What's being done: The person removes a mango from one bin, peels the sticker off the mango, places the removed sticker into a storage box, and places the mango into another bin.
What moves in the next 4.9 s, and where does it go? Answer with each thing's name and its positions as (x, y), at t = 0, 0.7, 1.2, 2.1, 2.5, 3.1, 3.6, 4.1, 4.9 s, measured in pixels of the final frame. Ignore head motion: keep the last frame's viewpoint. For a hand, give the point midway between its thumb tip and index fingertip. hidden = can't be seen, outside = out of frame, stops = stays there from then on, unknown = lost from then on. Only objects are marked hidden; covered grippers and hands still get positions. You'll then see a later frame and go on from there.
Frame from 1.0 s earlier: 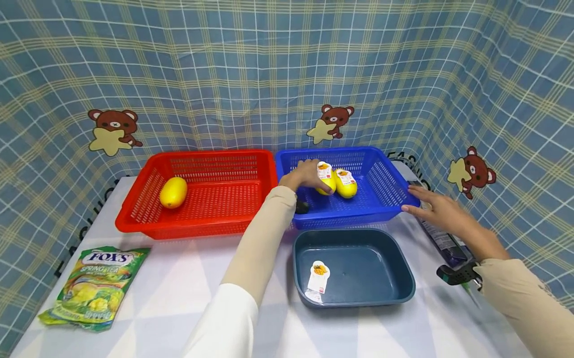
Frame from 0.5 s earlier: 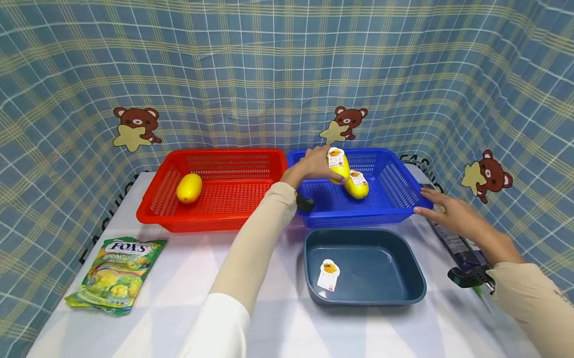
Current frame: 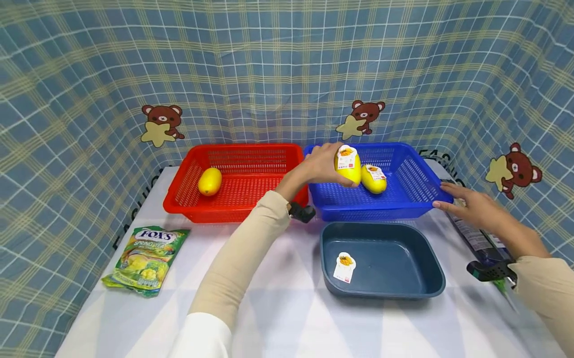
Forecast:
yellow mango: (348, 167) (319, 192) (307, 210) (285, 250) (283, 254) (281, 262) stops
white fruit sticker: (346, 157) (316, 181) (303, 201) (282, 241) (281, 245) (279, 251) stops
left hand: (348, 165) (318, 189) (305, 209) (284, 248) (281, 253) (279, 259) stops
right hand: (437, 193) (439, 196) (438, 196) (438, 194) (438, 192) (435, 195) (389, 205) (327, 229) (286, 241)

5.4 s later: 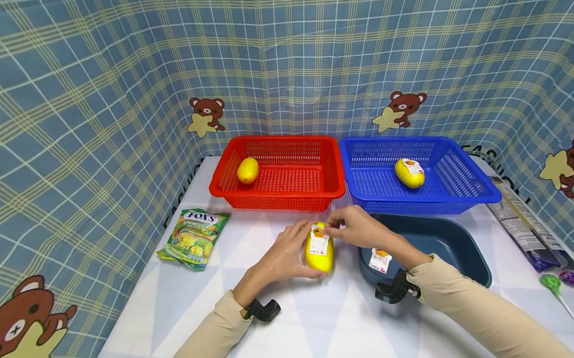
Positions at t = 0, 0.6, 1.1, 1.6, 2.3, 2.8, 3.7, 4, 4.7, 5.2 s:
white fruit sticker: (319, 240) (329, 228) (379, 238) (401, 255) (405, 257) stops
right hand: (324, 234) (339, 224) (387, 232) (406, 249) (406, 252) (400, 237) (353, 233) (341, 235) (324, 245) (317, 248)

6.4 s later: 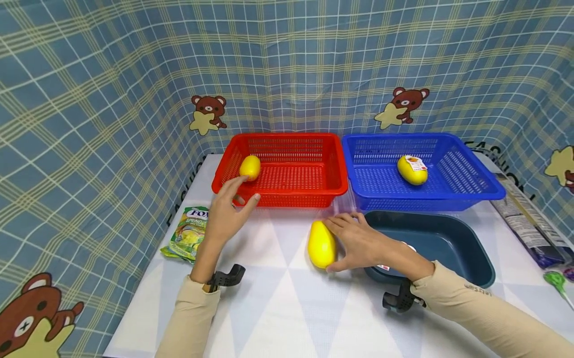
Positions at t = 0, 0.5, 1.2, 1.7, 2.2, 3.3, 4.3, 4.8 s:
yellow mango: (321, 245) (320, 244) (317, 209) (303, 184) (290, 166) (280, 163) (276, 173) (273, 171)
left hand: (251, 187) (221, 184) stops
right hand: (322, 246) (320, 245) (319, 213) (305, 186) (291, 167) (278, 164) (275, 171) (273, 170)

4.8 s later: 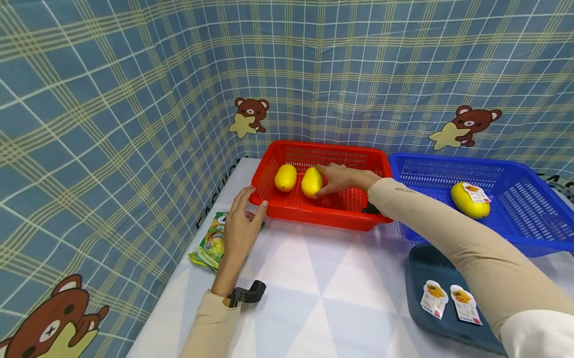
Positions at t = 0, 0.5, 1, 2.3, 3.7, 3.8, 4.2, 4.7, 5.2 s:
right hand: (311, 181) (314, 180) (321, 174) (361, 182) (443, 210) (450, 212) (475, 217) (497, 220) (521, 223)

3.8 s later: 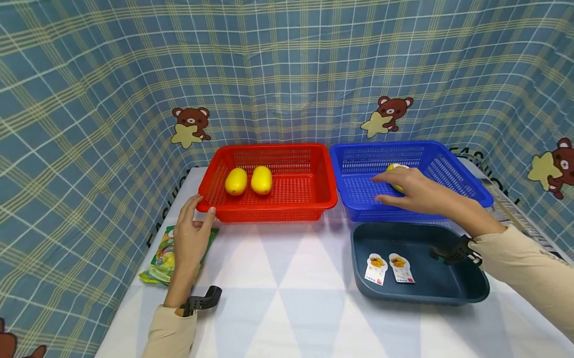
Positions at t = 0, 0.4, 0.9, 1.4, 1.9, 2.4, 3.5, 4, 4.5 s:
left hand: (204, 202) (204, 203) (204, 202) (204, 202) (204, 203) (205, 204) (205, 203) (222, 198) (285, 184)
right hand: (373, 192) (394, 194) (411, 193) (428, 194) (443, 194) (457, 197) (482, 195) (476, 193) (477, 194)

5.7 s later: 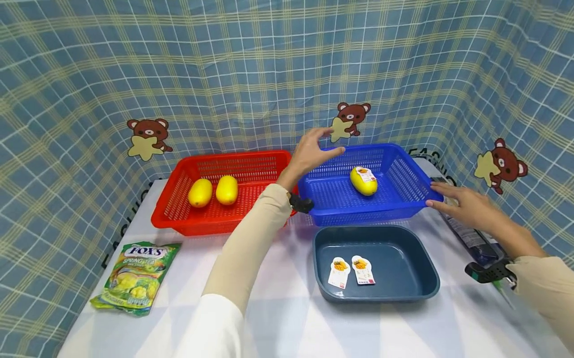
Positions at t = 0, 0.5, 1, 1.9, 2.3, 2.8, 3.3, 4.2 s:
yellow mango with sticker: (363, 181) (363, 181) (363, 181) (365, 185) (364, 172) (359, 159) (349, 165) (326, 182)
left hand: (336, 138) (352, 142) (358, 167) (363, 184) (362, 170) (359, 158) (349, 163) (325, 180)

